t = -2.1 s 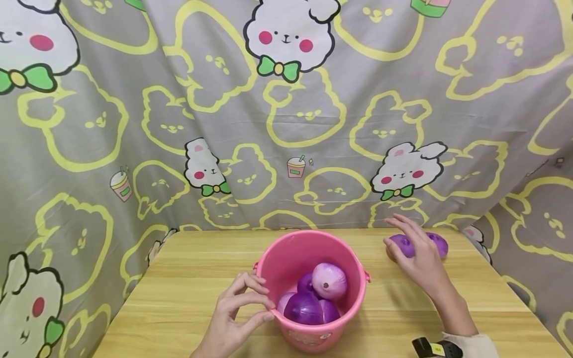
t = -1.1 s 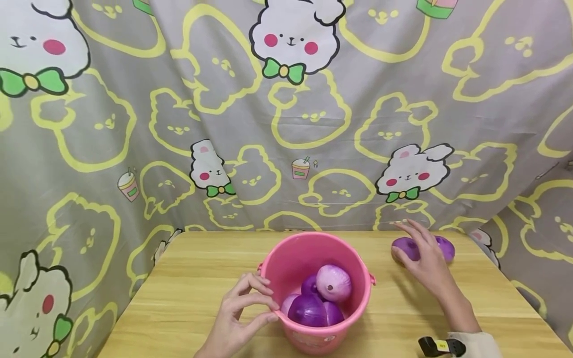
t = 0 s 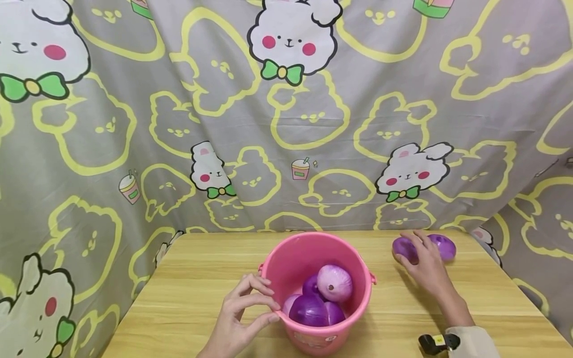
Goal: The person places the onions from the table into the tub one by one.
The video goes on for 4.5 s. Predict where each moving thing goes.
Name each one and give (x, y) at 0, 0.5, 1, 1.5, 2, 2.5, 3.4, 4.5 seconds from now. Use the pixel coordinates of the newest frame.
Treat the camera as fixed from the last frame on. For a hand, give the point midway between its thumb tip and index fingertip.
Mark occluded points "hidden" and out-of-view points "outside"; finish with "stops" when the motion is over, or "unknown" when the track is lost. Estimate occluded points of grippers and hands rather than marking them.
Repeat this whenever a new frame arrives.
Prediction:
purple onion: (406, 250) (406, 250) (405, 253) (404, 253) (401, 251) (400, 244) (400, 233) (409, 230)
right hand: (402, 248) (402, 251) (400, 252) (399, 253) (397, 251) (396, 245) (395, 234) (404, 231)

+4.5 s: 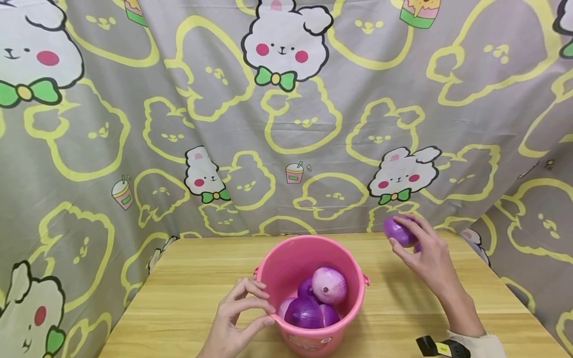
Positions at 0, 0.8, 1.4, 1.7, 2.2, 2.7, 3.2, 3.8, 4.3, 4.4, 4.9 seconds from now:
purple onion: (400, 231) (400, 228) (399, 226) (397, 225) (395, 225) (393, 226) (388, 230) (377, 235) (363, 241) (357, 244) (343, 250)
right hand: (396, 232) (396, 232) (394, 232) (394, 231) (392, 233) (390, 235) (386, 239) (375, 245) (360, 252) (356, 254) (342, 262)

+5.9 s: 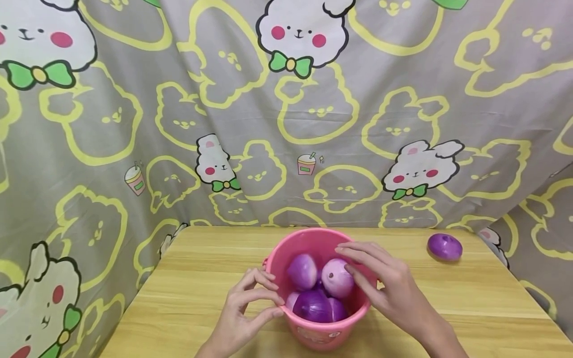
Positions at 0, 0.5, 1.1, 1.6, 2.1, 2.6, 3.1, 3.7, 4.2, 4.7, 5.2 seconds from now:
right hand: (344, 263) (345, 264) (358, 255) (383, 243) (396, 236) (408, 232) (418, 230) (427, 227) (432, 226) (437, 227) (440, 228)

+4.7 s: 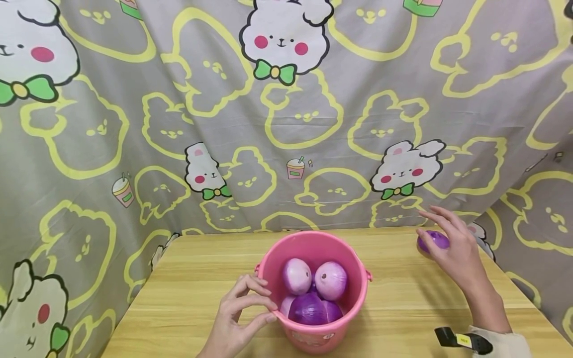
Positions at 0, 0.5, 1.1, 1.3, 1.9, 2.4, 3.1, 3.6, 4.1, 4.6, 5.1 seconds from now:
right hand: (423, 225) (426, 225) (428, 225) (430, 225) (435, 228) (435, 230) (432, 236) (429, 239) (428, 244) stops

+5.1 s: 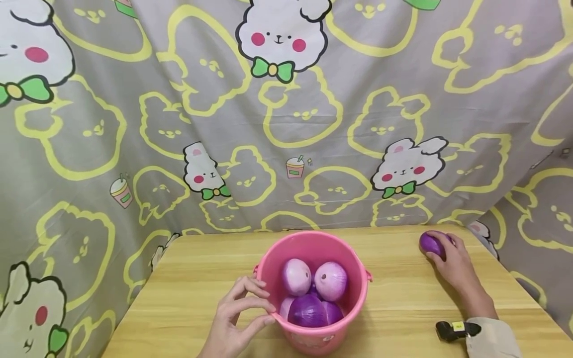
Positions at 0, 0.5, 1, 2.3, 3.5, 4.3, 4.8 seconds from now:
purple onion: (434, 245) (436, 247) (440, 246) (450, 237) (453, 233) (442, 233) (429, 232)
right hand: (431, 246) (435, 247) (439, 245) (447, 237) (450, 235) (437, 236) (425, 237)

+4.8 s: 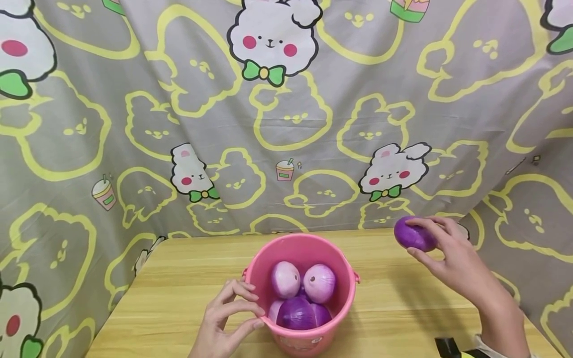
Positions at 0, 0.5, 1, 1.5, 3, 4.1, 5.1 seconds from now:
purple onion: (415, 234) (409, 232) (404, 231) (401, 231) (355, 245) (323, 263) (299, 277)
right hand: (411, 238) (404, 238) (400, 238) (397, 239) (358, 258) (323, 274) unknown

